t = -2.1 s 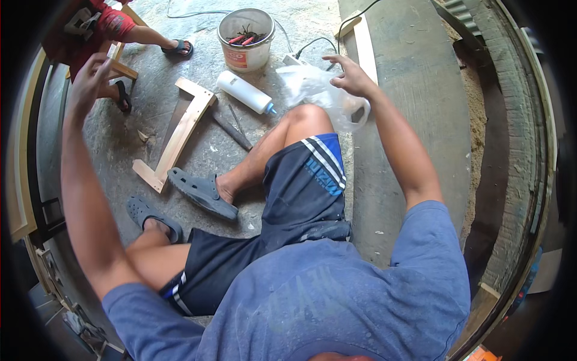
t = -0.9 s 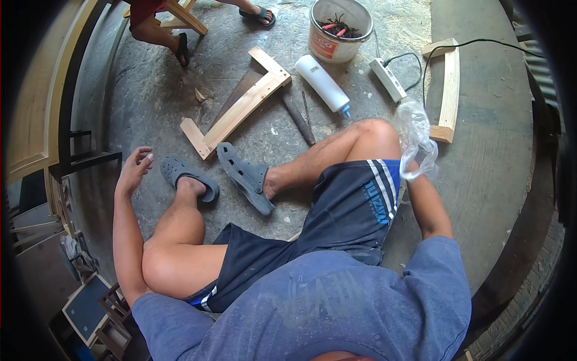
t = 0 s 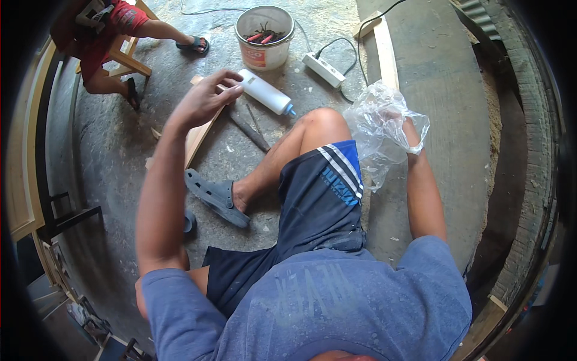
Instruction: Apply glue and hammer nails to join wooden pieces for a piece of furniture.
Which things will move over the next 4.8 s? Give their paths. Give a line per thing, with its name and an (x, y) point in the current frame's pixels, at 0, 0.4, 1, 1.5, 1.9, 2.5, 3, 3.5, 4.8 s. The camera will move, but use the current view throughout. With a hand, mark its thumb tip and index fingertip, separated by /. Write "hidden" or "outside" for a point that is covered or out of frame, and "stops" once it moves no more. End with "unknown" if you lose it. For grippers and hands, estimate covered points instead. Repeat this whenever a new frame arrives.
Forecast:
bunch of dark screws: hidden (422, 188) (262, 106) (228, 124) (200, 130) (207, 119) (175, 139) (161, 190) (170, 192)
left hand: (243, 87)/(241, 82) (317, 98)/(321, 97) (247, 88)/(269, 86) (222, 116)/(227, 108) (196, 126)/(200, 122) (210, 116)/(213, 113) (170, 137)/(175, 133) (157, 185)/(159, 184) (168, 189)/(167, 188)
right hand: (386, 115)/(382, 111) (414, 181)/(415, 177) (266, 90)/(258, 77) (239, 88)/(239, 85) (229, 84)/(231, 83) (219, 122)/(221, 118) (230, 82)/(233, 80) (233, 92)/(237, 87) (231, 99)/(235, 85)

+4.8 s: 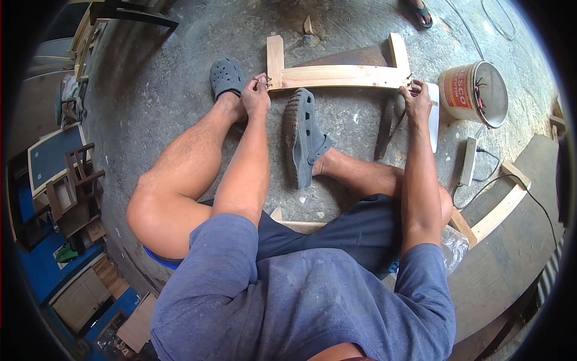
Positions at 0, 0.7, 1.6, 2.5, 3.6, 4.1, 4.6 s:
left hand: (263, 79)/(264, 75) (272, 66)/(262, 72) (425, 41)/(422, 34) (403, 45)/(399, 40) (419, 48)/(418, 45) unknown

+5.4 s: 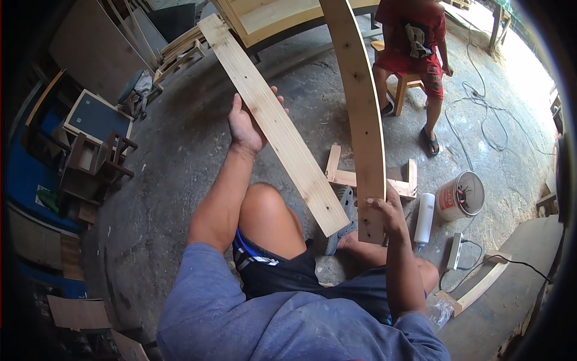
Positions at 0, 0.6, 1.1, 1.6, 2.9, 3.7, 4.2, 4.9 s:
pine plank: (270, 122) (247, 142) (261, 151) (245, 165) (247, 171) (253, 178) (251, 178) (271, 142)
pine plank: (363, 108) (341, 141) (339, 149) (331, 151) (336, 156) (361, 192) (351, 194) (333, 158)
left hand: (236, 94)/(266, 83) (209, 108)/(233, 97) (234, 114)/(249, 112) (208, 114)/(234, 111) (215, 110)/(253, 107) (221, 108)/(257, 107) (219, 109)/(255, 107) (237, 105)/(253, 103)
right hand: (370, 202)/(367, 181) (363, 222)/(356, 210) (362, 223)/(357, 215) (358, 228)/(351, 219) (348, 219)/(347, 210) (380, 210)/(362, 204) (362, 211)/(350, 211) (350, 224)/(354, 200)

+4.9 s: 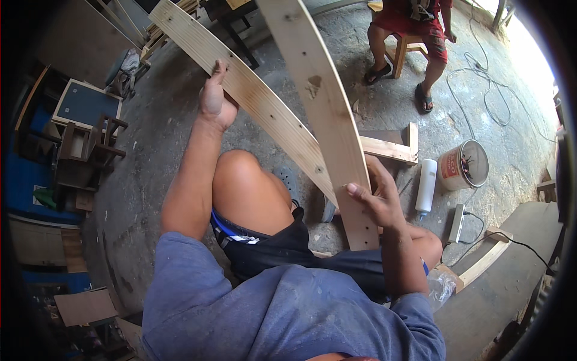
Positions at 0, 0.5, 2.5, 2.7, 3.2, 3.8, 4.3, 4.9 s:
pine plank: (257, 99) (289, 121) (268, 131) stops
pine plank: (326, 113) (263, 112) (315, 58) (370, 62) (441, 104) (463, 143) stops
white glue bottle with blue nozzle: (426, 187) (426, 187) (431, 174) (427, 178) (553, 174) hidden hidden hidden
left hand: (217, 61)/(235, 58) (226, 62)/(247, 58) outside (388, 35)/(383, 13) (454, 108)/(460, 91) (457, 159)/(477, 117) (458, 157)/(481, 112) (456, 159)/(474, 116)
right hand: (348, 187)/(351, 160) (311, 191)/(323, 158) (415, 174)/(435, 169) (416, 190)/(430, 192) (522, 182)/(526, 152) unknown

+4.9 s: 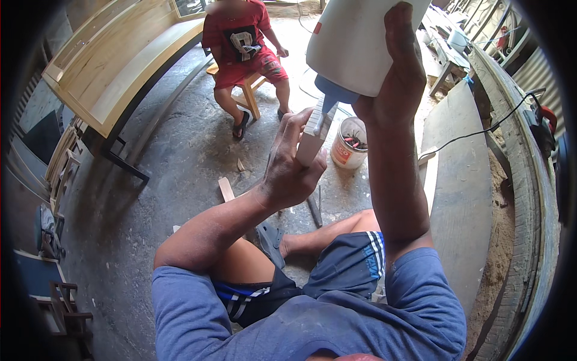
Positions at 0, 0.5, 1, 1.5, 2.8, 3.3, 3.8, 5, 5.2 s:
U-shaped wooden frame: (227, 190) (227, 190) (227, 190) (227, 190) (148, 87) hidden hidden (238, 42) (237, 42)
pine plank: (314, 140) (314, 136) (309, 133) (305, 148) (270, 125) (284, 143) (293, 134) (297, 149) (293, 143)
white glue bottle with blue nozzle: (359, 41) (361, 36) (364, 71) (341, 188) stops
left hand: (317, 159)/(310, 119) (316, 156)/(307, 116) (315, 157)/(311, 127) (344, 103)/(334, 82) (141, 99)/(138, 68) unknown
right hand: (410, 7)/outside (406, 4)/outside (341, 106)/(368, 88) (321, 146)/(333, 116) (260, 99)/(267, 54) (266, 124)/(286, 77) (263, 129)/(303, 70) (264, 126)/(308, 63) (305, 70)/(316, 54)

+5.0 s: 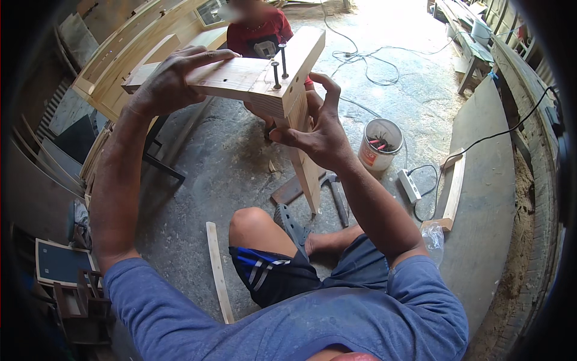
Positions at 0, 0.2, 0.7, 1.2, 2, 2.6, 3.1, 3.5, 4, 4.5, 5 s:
pine plank: (304, 158) (301, 152) (306, 153) (303, 154) (305, 167) (306, 170) (308, 172) (310, 170) (311, 177) (311, 180) (311, 132)
left hand: (203, 93)/(232, 54) (206, 94)/(234, 56) (167, 110)/(168, 98) (258, 75)/(262, 67) (256, 73)/(272, 68) (256, 76)/(270, 69) (257, 76)/(273, 68) (261, 74)/(282, 67) (265, 71)/(282, 68) (267, 73)/(282, 71) (270, 73)/(286, 70)
right hand: (273, 139)/(312, 77) (303, 89)/(322, 66) (304, 52)/(298, 56) (308, 70)/(304, 65) (279, 126)/(293, 102) (280, 129)/(291, 108) (282, 130)/(291, 108) (280, 130)/(296, 104) (281, 123)/(300, 100) (283, 119)/(302, 105) (283, 125)/(309, 101)

